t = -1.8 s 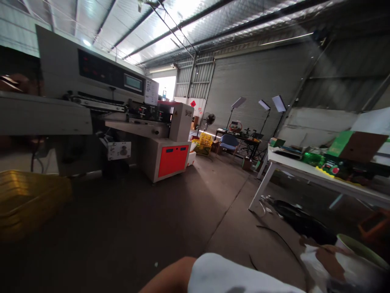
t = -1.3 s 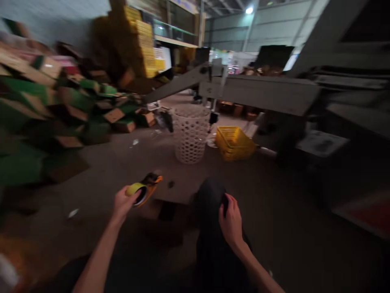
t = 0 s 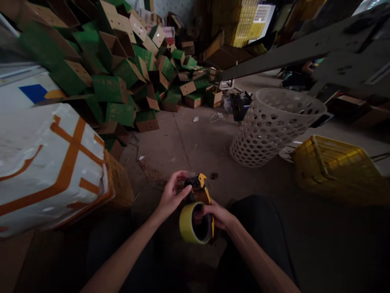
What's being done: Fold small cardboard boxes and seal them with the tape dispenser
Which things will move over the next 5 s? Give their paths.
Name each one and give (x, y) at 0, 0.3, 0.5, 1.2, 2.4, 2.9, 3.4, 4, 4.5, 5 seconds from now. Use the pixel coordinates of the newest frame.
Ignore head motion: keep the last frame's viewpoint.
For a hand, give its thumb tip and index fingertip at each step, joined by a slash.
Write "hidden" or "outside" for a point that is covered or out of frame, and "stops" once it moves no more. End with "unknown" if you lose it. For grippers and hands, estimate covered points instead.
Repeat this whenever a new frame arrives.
yellow tape dispenser with tape roll: (198, 209) (196, 216) (196, 218) (196, 224) (201, 219) (198, 225) (211, 211) (225, 195) (216, 194) (220, 196)
left hand: (190, 186)/(187, 174) (182, 178)/(185, 177) (182, 178)/(183, 177) (181, 184)/(180, 184) (187, 181)/(190, 180) (186, 182)/(189, 182) (186, 183)/(185, 184) (198, 187)/(200, 192) (201, 200)/(202, 196) (205, 202)/(204, 197)
right hand: (198, 215)/(196, 209) (197, 221)/(193, 215) (198, 224)/(192, 215) (201, 229)/(197, 226) (205, 217)/(188, 215) (203, 224)/(196, 225) unknown

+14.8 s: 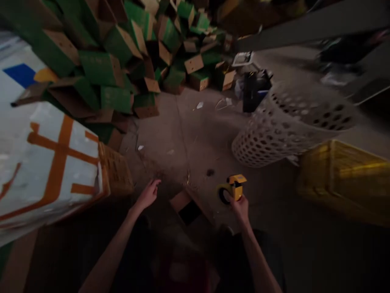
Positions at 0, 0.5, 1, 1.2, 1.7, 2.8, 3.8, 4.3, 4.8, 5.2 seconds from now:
yellow tape dispenser with tape roll: (233, 189) (215, 200) (199, 211) (202, 208) (202, 203) (196, 211) (191, 214) (189, 215) (189, 213) (188, 212)
small brown cardboard box: (191, 212) (191, 212) (190, 215) (190, 214) (191, 216) (192, 220) (193, 221) (191, 222) (187, 224) (187, 223)
left hand: (157, 191)/(162, 185) (172, 209)/(173, 208) (176, 207)/(174, 197) (178, 200)/(176, 196) (183, 202)/(177, 197) (183, 206)/(176, 197) (183, 205)/(178, 201) (177, 200)/(175, 199) (180, 200)/(181, 205) (177, 203)/(180, 202)

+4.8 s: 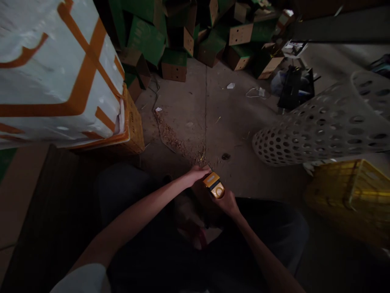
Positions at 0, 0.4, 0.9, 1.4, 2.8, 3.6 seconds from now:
left hand: (211, 170)/(211, 175) (206, 171)/(208, 172) (204, 167)/(205, 168) (193, 152)/(193, 154) (186, 149)/(184, 153) unknown
right hand: (213, 197)/(215, 187) (212, 195)/(215, 187) (211, 192)/(216, 187) (213, 191)/(219, 188) (210, 192)/(216, 187) (208, 190)/(215, 188)

